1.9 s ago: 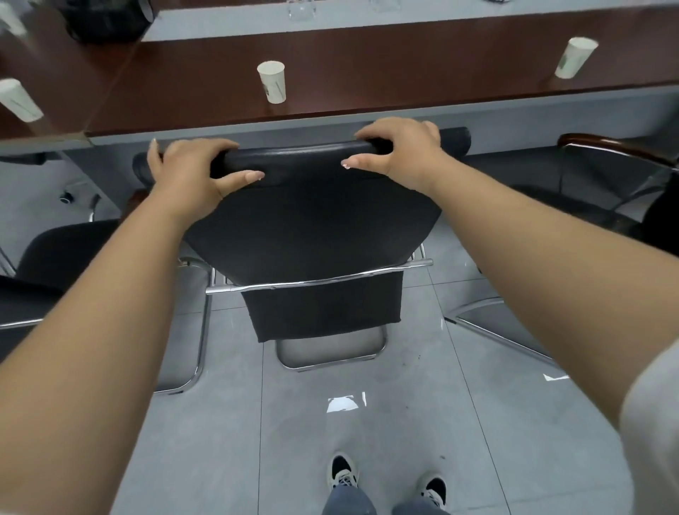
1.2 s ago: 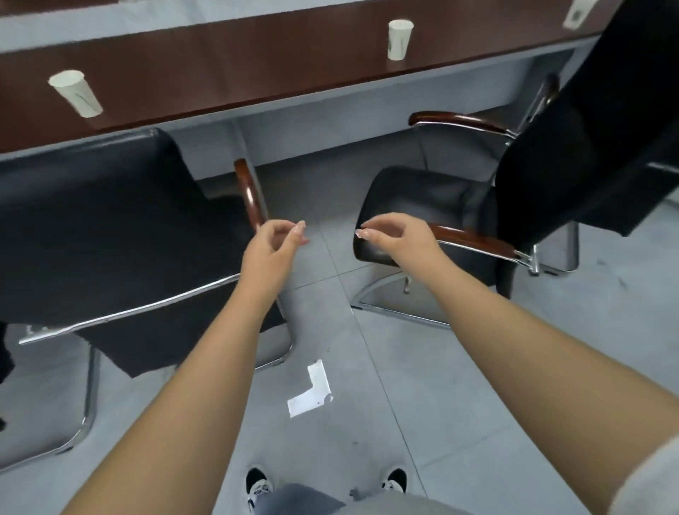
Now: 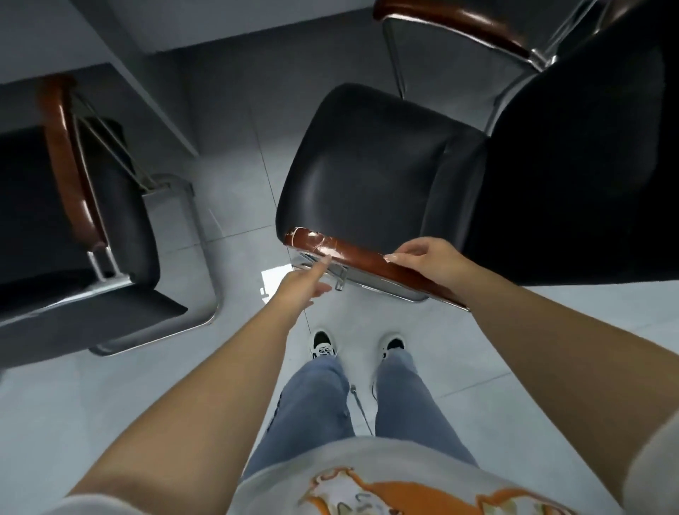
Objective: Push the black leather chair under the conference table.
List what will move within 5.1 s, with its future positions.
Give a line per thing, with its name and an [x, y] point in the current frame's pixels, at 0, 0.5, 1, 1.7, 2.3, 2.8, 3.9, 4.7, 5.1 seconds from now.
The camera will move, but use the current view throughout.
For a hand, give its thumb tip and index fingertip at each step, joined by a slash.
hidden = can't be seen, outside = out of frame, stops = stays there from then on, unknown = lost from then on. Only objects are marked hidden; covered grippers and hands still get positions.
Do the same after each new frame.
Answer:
black leather chair with wooden armrests: [477, 186] [469, 188] [441, 178] [376, 144] [381, 146] [388, 119] stops
left hand: [328, 252]/[328, 273] [344, 246]/[351, 254] [299, 189]/[302, 204] [215, 77]/[223, 91] [220, 121]/[235, 135] [197, 173]/[201, 168] [537, 395]/[553, 403] outside [668, 96]/outside
right hand: [381, 256]/[389, 257] [402, 269]/[421, 297] [354, 230]/[373, 270] [254, 135]/[262, 176] [257, 128]/[260, 149] [225, 166]/[225, 182] [592, 382]/[574, 416] outside outside

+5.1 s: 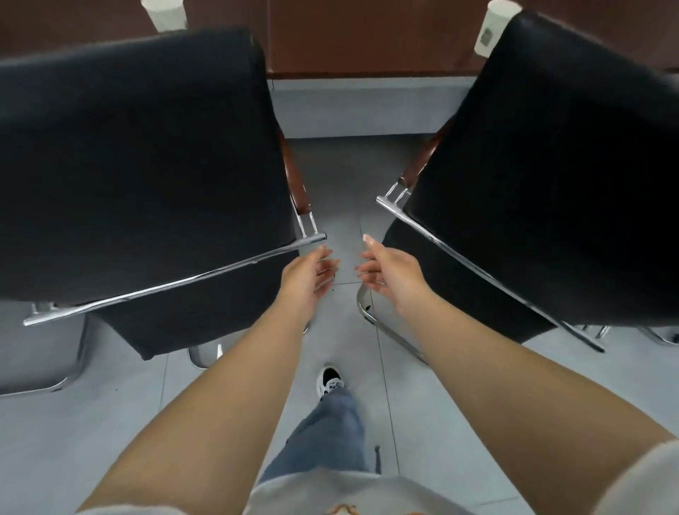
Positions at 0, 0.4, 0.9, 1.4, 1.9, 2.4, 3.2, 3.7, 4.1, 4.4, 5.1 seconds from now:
black leather chair with wooden armrests: [149, 218] [149, 218] [205, 240] [197, 259] [173, 285] [198, 289] [152, 275] [152, 275] [152, 275] [152, 275] [147, 264]
left hand: [327, 245]/[333, 251] [317, 214]/[325, 226] [306, 223]/[317, 230] [293, 245]/[309, 253] [277, 278]/[292, 285] [301, 292]/[314, 298] [296, 296]/[303, 295] [217, 403]/[236, 386] outside outside outside
right hand: [362, 236]/[359, 255] [338, 202]/[337, 218] [313, 223]/[319, 237] [304, 245]/[313, 257] [289, 280]/[293, 287] [321, 296]/[323, 303] [328, 301]/[320, 307] [264, 378]/[263, 392] outside outside outside/[25, 111]

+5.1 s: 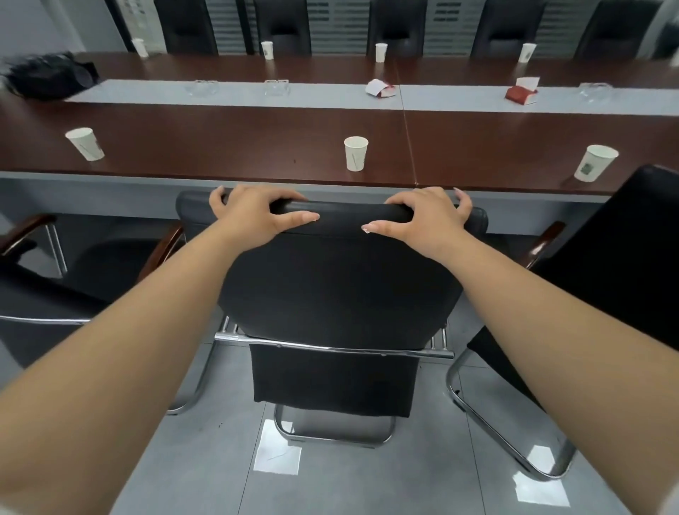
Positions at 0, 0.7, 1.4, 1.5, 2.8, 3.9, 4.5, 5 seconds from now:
black leather chair with wooden armrests: [334, 303] [340, 311] [338, 320] [337, 321] [343, 298] [345, 311] [341, 303] [341, 303]
left hand: [316, 206]/[305, 195] [326, 208]/[306, 199] [320, 230]/[306, 219] [320, 235]/[305, 223] [322, 203]/[307, 174] [322, 230]/[306, 197] [339, 283]/[347, 265] [387, 366]/[395, 369]
right hand: [362, 219]/[381, 204] [374, 222]/[390, 214] [371, 240]/[392, 223] [369, 243]/[391, 228] [373, 196]/[394, 181] [375, 225]/[400, 204] [381, 264]/[394, 229] [397, 373]/[394, 367]

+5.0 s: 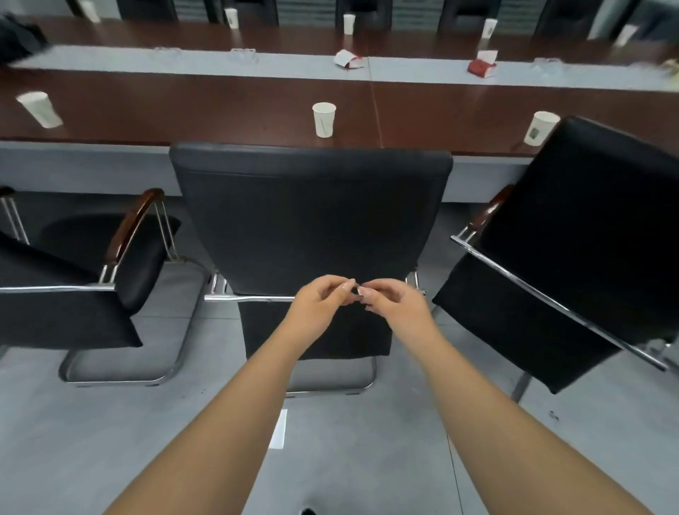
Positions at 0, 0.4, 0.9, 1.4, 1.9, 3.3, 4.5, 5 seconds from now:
black leather chair with wooden armrests: [562, 255] [562, 255] [562, 255] [562, 255] [562, 255] [607, 284] [654, 264] outside
left hand: [351, 281]/[359, 284] [470, 319]/[484, 324] outside outside outside outside outside outside
right hand: [360, 289]/[358, 286] [484, 319]/[477, 317] outside outside outside outside outside outside

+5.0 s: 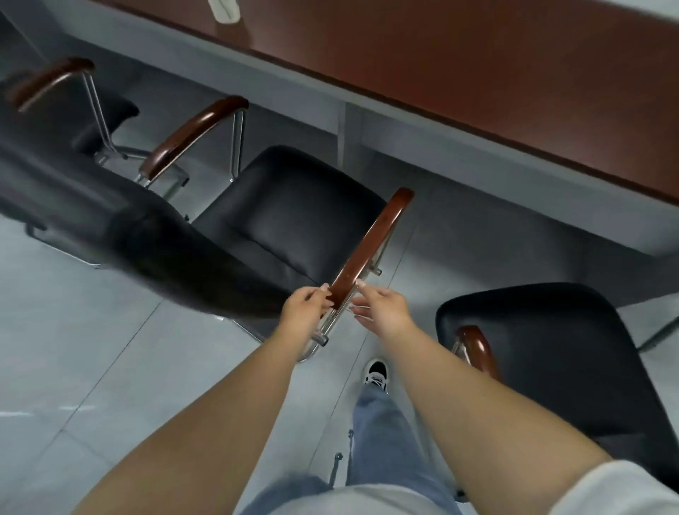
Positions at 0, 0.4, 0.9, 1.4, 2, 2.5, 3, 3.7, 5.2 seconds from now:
black leather chair with wooden armrests: [223, 250] [223, 250] [223, 250] [223, 250] [223, 250] [223, 250] [223, 250] [224, 227] [197, 202]
left hand: [325, 285]/[332, 292] [236, 362]/[249, 376] outside outside outside outside [76, 25]/[74, 39] [204, 116]/[199, 124] [167, 103]/[169, 115]
right hand: [356, 282]/[356, 294] [288, 383]/[277, 404] outside outside outside outside [91, 41]/[87, 50] [187, 124]/[185, 143] [151, 110]/[161, 135]

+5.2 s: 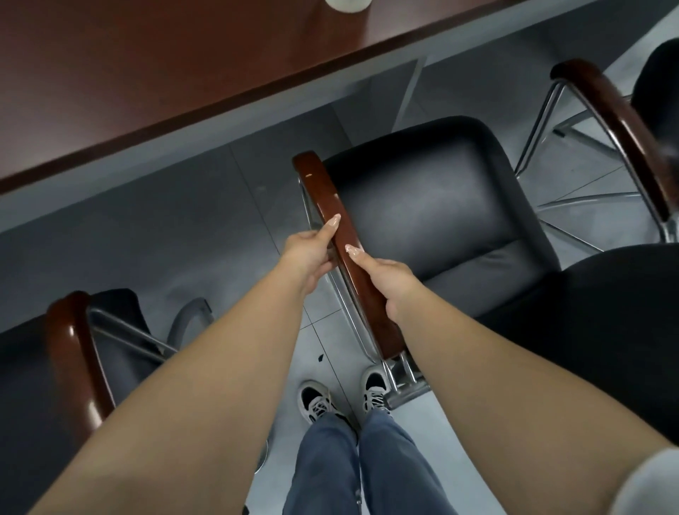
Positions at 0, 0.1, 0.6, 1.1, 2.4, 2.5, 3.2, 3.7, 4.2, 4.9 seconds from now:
black leather chair with wooden armrests: [58, 382] [58, 382] [58, 382] [58, 382] [58, 382] [58, 382] [58, 382] [58, 382] [58, 382] outside
black leather chair with wooden armrests: [499, 276] [498, 278] [614, 265] stops
left hand: [341, 216]/[342, 231] [339, 224]/[340, 239] [324, 272]/[328, 280] [245, 356]/[261, 368] unknown
right hand: [340, 245]/[350, 264] [338, 253]/[348, 271] [346, 264]/[347, 277] [323, 314]/[329, 328] unknown

